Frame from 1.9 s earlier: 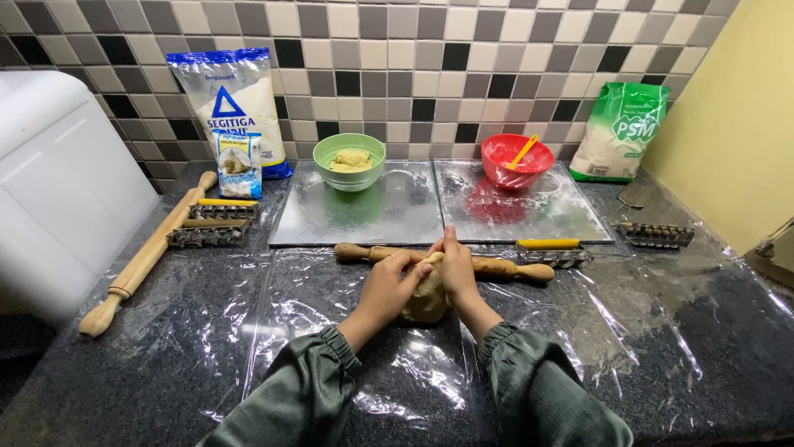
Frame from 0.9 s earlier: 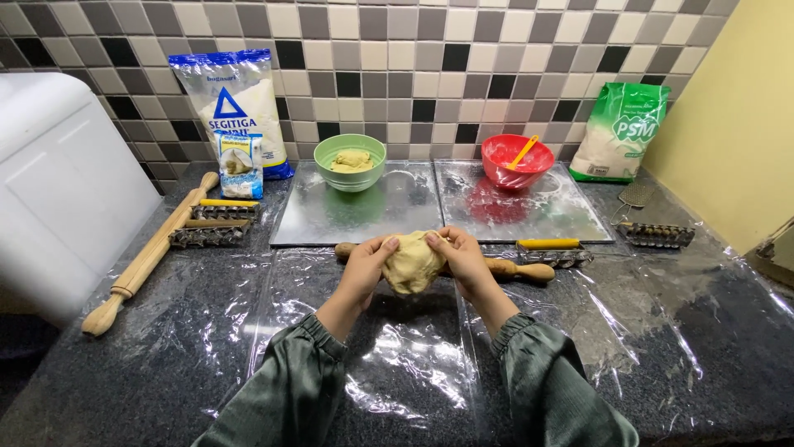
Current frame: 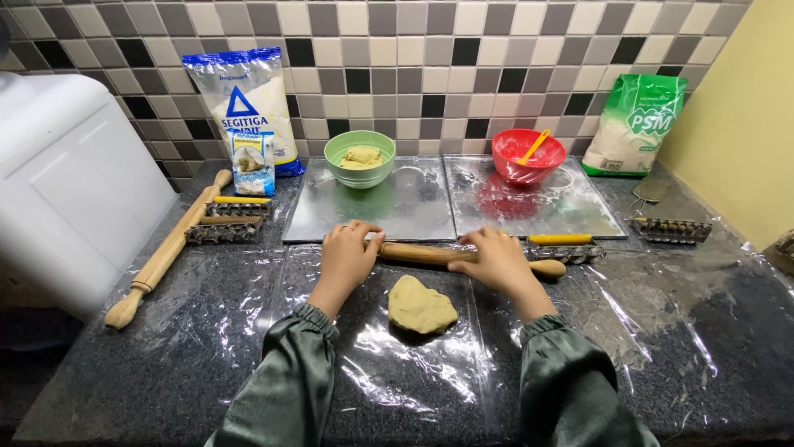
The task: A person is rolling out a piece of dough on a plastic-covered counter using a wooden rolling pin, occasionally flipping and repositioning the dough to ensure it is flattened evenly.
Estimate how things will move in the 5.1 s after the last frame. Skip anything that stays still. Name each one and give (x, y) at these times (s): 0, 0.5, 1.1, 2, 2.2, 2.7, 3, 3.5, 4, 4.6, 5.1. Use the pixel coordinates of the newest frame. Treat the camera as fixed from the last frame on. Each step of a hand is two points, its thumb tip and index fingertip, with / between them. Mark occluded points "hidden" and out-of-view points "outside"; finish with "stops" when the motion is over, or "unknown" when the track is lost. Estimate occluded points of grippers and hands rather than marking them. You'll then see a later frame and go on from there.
darker wooden rolling pin: (447, 257) (425, 315) (418, 276) (421, 345) (422, 356) (416, 291) (416, 284) (416, 347) (417, 327) (414, 282) (407, 280)
left hand: (381, 235)/(379, 233) (398, 315)/(378, 287) (408, 256)/(383, 225) (403, 385)/(391, 331) (404, 411)/(393, 344) (410, 273)/(392, 240) (406, 257)/(395, 226) (382, 372)/(379, 324) (377, 322)/(363, 272) (377, 237)/(365, 216) (380, 245)/(361, 210)
right hand: (452, 268)/(461, 246) (444, 317)/(434, 292) (429, 248)/(431, 236) (452, 352)/(446, 317) (452, 363)/(449, 328) (413, 260)/(420, 237) (407, 253)/(416, 232) (435, 361)/(422, 319) (451, 314)/(447, 281) (408, 253)/(412, 230) (394, 254)/(404, 228)

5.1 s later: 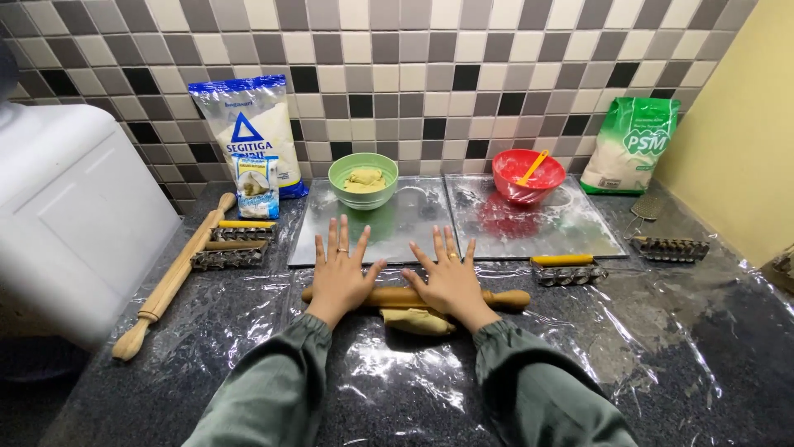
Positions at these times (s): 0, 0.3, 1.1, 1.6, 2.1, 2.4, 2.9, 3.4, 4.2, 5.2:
flattened piece of pale yellow dough: (416, 312) (416, 312) (416, 312) (416, 312) (416, 324) (415, 323) (423, 328) (428, 309) (410, 340) (410, 340)
darker wooden rolling pin: (416, 298) (419, 322) (420, 319) (415, 311) (473, 293) (474, 293) (481, 289) (481, 289) (472, 286) (422, 305)
left hand: (387, 264)/(368, 229) (374, 318)/(372, 284) (385, 307)/(379, 283) (407, 282)/(402, 260) (422, 339)/(398, 282) (411, 328)/(372, 299) (411, 324)/(413, 292) (404, 300)/(405, 286) (382, 265)/(382, 249) (403, 273)/(385, 249)
right hand: (402, 272)/(410, 245) (405, 332)/(400, 290) (406, 321)/(399, 290) (417, 321)/(416, 299) (473, 305)/(473, 288) (448, 293)/(449, 279) (420, 323)/(405, 277) (439, 295)/(433, 271) (467, 299)/(467, 277) (407, 282)/(414, 265)

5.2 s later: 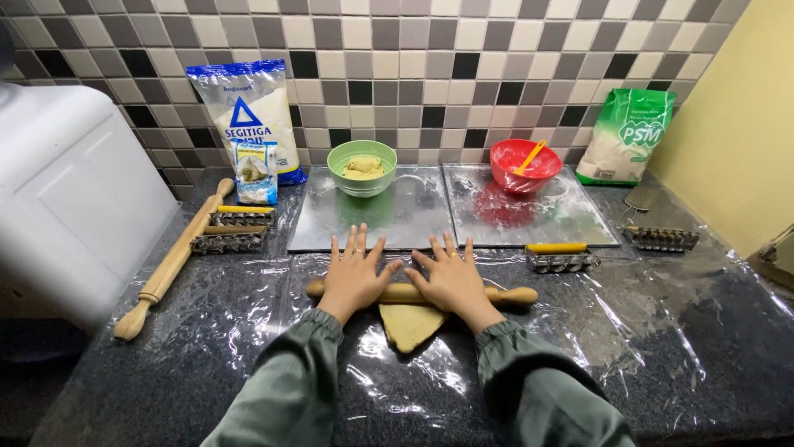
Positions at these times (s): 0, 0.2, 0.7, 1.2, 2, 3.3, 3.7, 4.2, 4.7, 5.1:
darker wooden rolling pin: (421, 293) (424, 322) (425, 300) (428, 362) (426, 313) (426, 293) (424, 292) (422, 286) (486, 253) (522, 273)
left hand: (402, 262)/(384, 239) (398, 337)/(385, 285) (393, 265)/(381, 237) (377, 371)/(385, 339) (399, 272)/(375, 243) (386, 247)/(369, 221) (386, 245)/(367, 226) (386, 245)/(381, 240) (401, 304)/(389, 285) (401, 307)/(393, 279)
right hand: (406, 271)/(413, 255) (407, 321)/(407, 285) (420, 272)/(424, 246) (447, 375)/(437, 345) (423, 280)/(434, 265) (423, 274)/(431, 259) (411, 290)/(411, 262) (408, 286)/(414, 263) (493, 270)/(495, 247) (521, 285)/(523, 270)

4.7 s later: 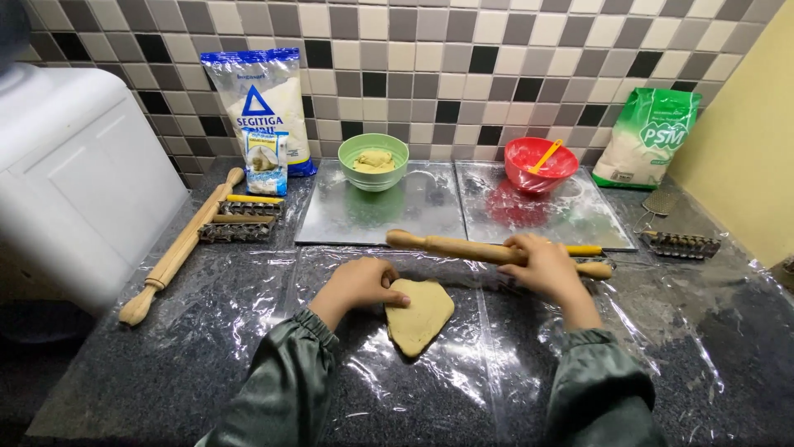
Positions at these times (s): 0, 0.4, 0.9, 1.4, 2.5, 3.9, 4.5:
flattened piece of pale yellow dough: (418, 315) (418, 314) (421, 315) (437, 294) (436, 311) (433, 304) (433, 304)
darker wooden rolling pin: (496, 255) (533, 276) (528, 277) (528, 277) (528, 277) (525, 276) (458, 316)
left hand: (407, 303)/(395, 284) (407, 307)/(400, 278) (421, 262)/(416, 243) (429, 268)/(420, 270) (424, 272)/(424, 288) (408, 261)/(402, 247) (413, 323)/(395, 286)
right hand: (503, 272)/(505, 248) (530, 289)/(534, 273) (424, 302)/(425, 296) (427, 282)/(429, 279) (429, 281)/(436, 292) (499, 284)/(498, 259) (440, 296)/(433, 275)

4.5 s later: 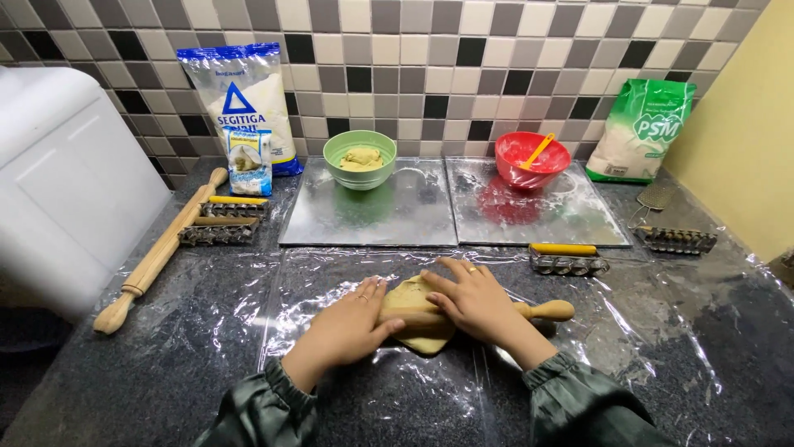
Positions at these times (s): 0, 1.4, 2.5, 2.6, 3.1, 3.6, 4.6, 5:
flattened piece of pale yellow dough: (417, 315) (417, 315) (399, 300) (399, 299) (409, 310) stops
darker wooden rolling pin: (447, 317) (435, 282) (429, 297) (431, 302) (431, 330) (422, 304) (431, 358) (425, 309)
left hand: (402, 324)/(384, 286) (400, 261)/(401, 233) (398, 275)/(397, 275) (400, 273)/(398, 273) (403, 348)/(403, 290) (399, 280)/(392, 246) (397, 386)/(389, 323) (403, 269)/(384, 231)
right hand: (430, 295)/(423, 274) (421, 258)/(412, 236) (417, 283)/(418, 248) (416, 289)/(413, 251) (451, 333)/(444, 295) (440, 280)/(441, 252) (452, 373)/(450, 333) (422, 268)/(437, 243)

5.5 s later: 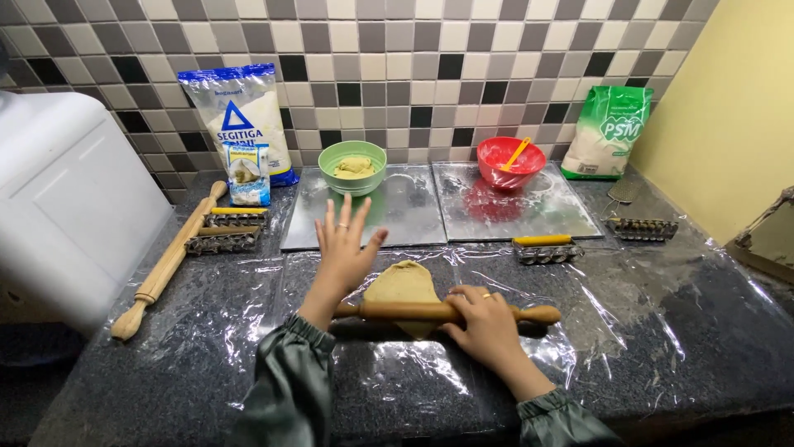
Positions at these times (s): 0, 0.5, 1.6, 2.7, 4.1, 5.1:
flattened piece of pale yellow dough: (403, 298) (407, 296) (396, 255) (401, 279) (407, 299) (407, 299)
darker wooden rolling pin: (442, 313) (572, 308) (558, 298) (558, 298) (443, 313) (428, 266)
left hand: (387, 232)/(371, 200) (404, 269)/(391, 258) (388, 239)/(384, 237) (402, 255)/(394, 262) (417, 329)/(408, 290) (404, 228)/(385, 211)
right hand: (449, 329)/(446, 303) (559, 315)/(573, 299) (411, 247)/(419, 243) (400, 239)/(404, 259) (427, 311)/(427, 288) (412, 232)/(426, 216)

